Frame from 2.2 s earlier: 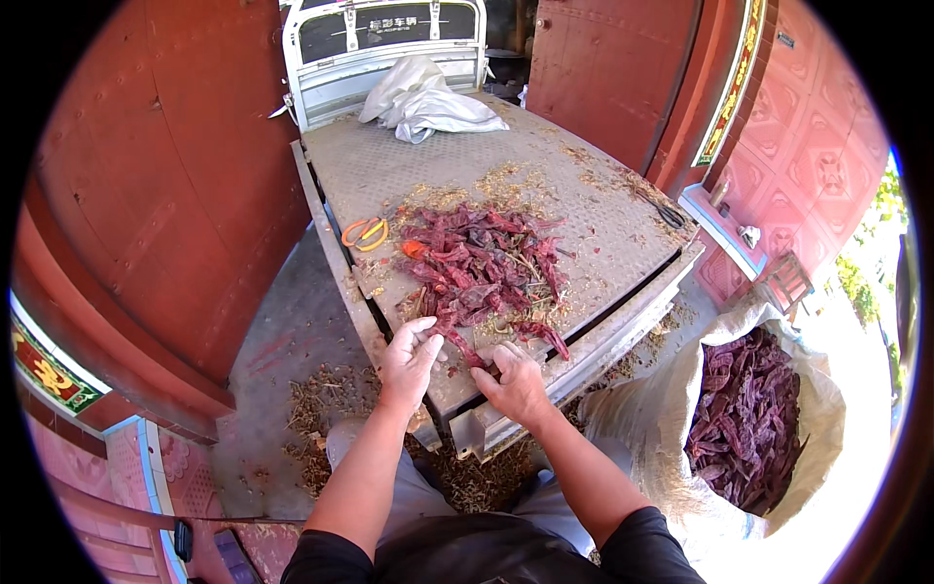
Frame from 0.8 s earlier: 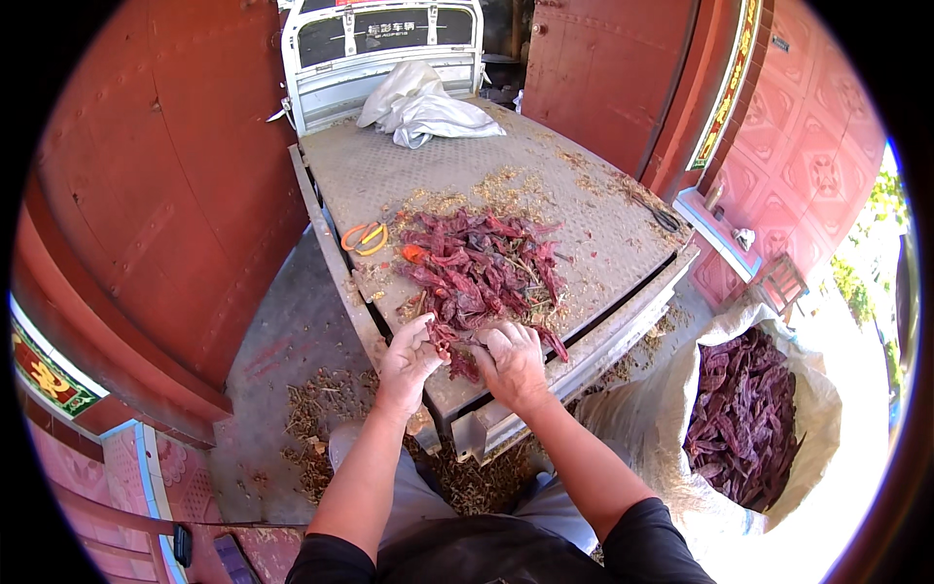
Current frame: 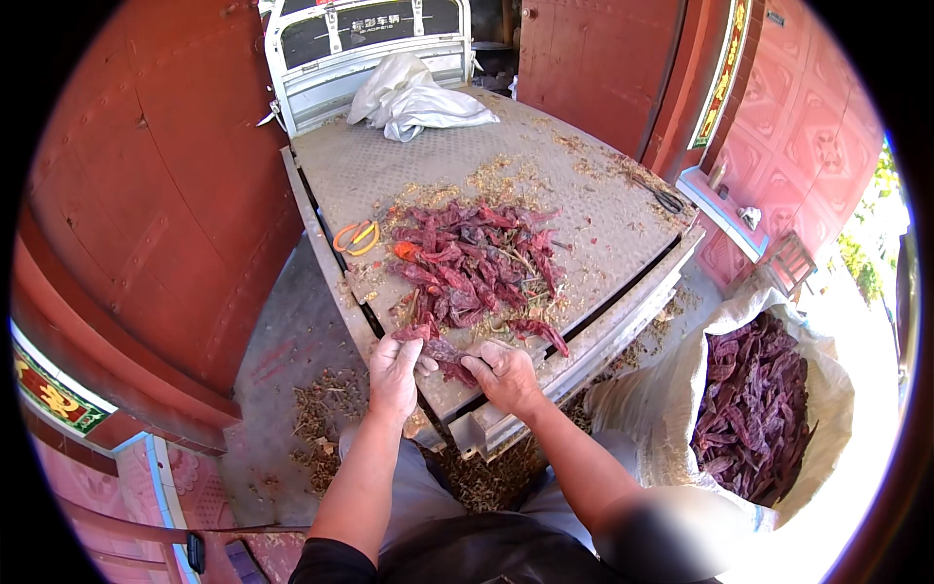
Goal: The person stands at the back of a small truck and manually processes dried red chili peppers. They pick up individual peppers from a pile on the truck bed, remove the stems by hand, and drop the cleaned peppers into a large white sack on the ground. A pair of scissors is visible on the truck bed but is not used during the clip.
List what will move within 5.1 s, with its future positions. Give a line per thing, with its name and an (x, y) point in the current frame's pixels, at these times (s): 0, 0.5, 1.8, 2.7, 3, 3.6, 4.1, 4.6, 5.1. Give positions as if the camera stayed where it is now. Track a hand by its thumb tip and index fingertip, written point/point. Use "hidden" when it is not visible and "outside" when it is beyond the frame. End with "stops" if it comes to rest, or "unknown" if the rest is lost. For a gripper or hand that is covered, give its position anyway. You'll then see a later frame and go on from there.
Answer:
left hand: (413, 339)/(420, 333) (412, 339)/(413, 332) (427, 350)/(409, 316) (422, 348)/(395, 311) (421, 349)/(395, 311) (418, 347)/(392, 311) (418, 348)/(394, 312) (434, 358)/(409, 312) (420, 352)/(403, 312)
right hand: (465, 363)/(473, 363) (468, 359)/(470, 355) (474, 356)/(470, 347) (474, 359)/(474, 342) (473, 361)/(476, 354) stops

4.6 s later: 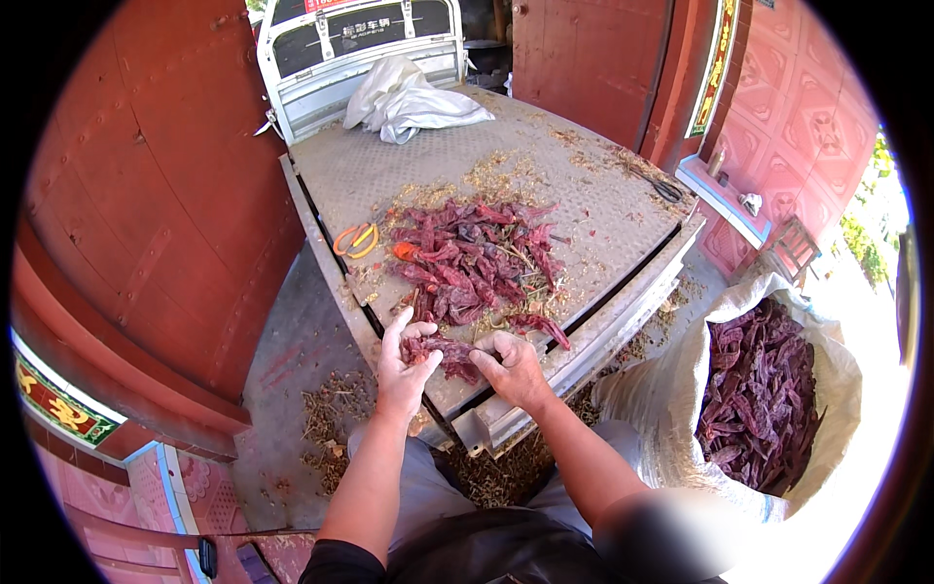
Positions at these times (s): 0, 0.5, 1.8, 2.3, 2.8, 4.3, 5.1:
left hand: (436, 357)/(409, 311) (422, 351)/(404, 312) (440, 353)/(429, 331) (441, 355)/(432, 338) stops

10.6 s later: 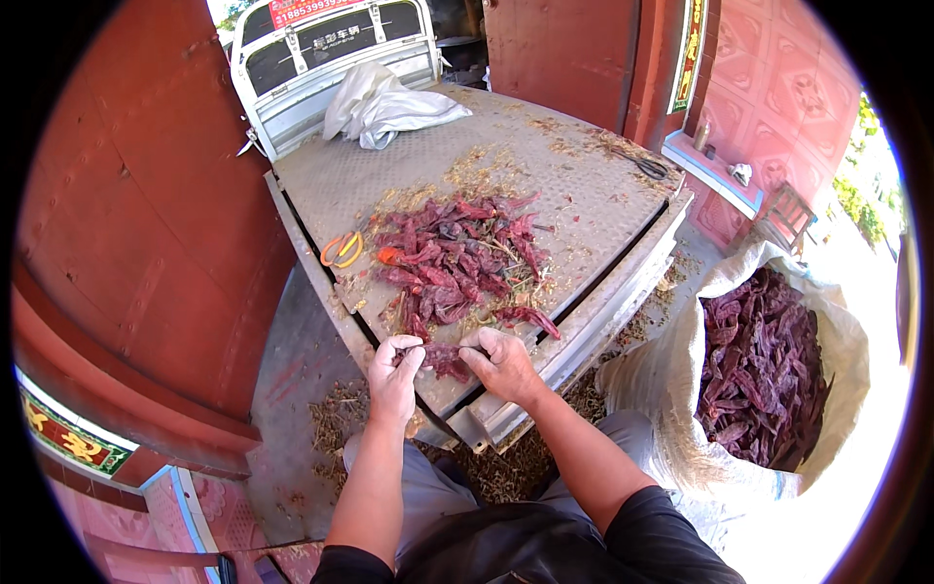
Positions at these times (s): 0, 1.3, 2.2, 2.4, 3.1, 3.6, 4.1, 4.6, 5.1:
left hand: (418, 351)/(415, 343) (426, 353)/(425, 342) (434, 358)/(435, 346) (432, 359)/(433, 349) stops

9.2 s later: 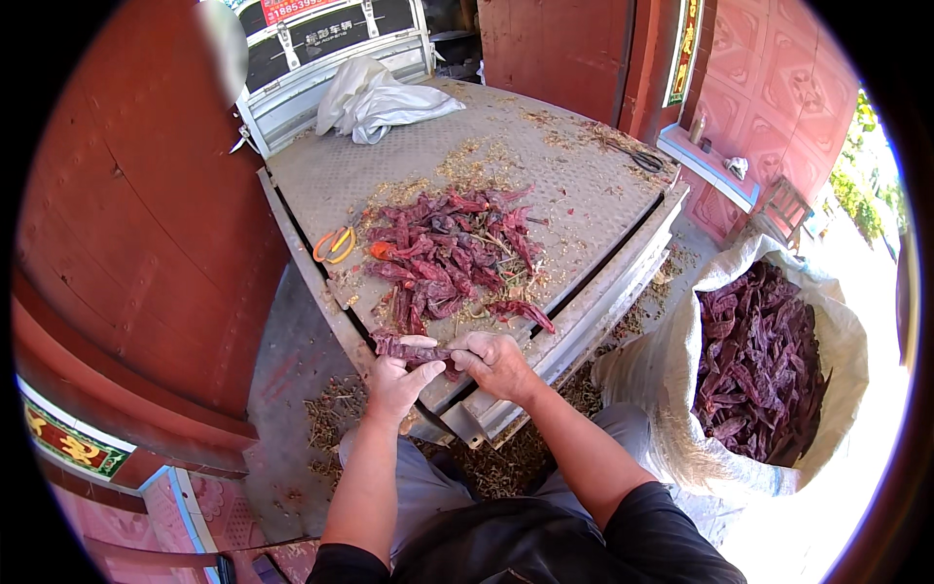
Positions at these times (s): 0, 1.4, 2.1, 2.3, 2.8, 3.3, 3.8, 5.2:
left hand: (436, 364)/(427, 346) (425, 355)/(418, 341) (423, 352)/(418, 340) (422, 352)/(417, 340) (422, 353)/(417, 341) (423, 352)/(418, 340) (420, 351)/(416, 342) (426, 351)/(418, 327)

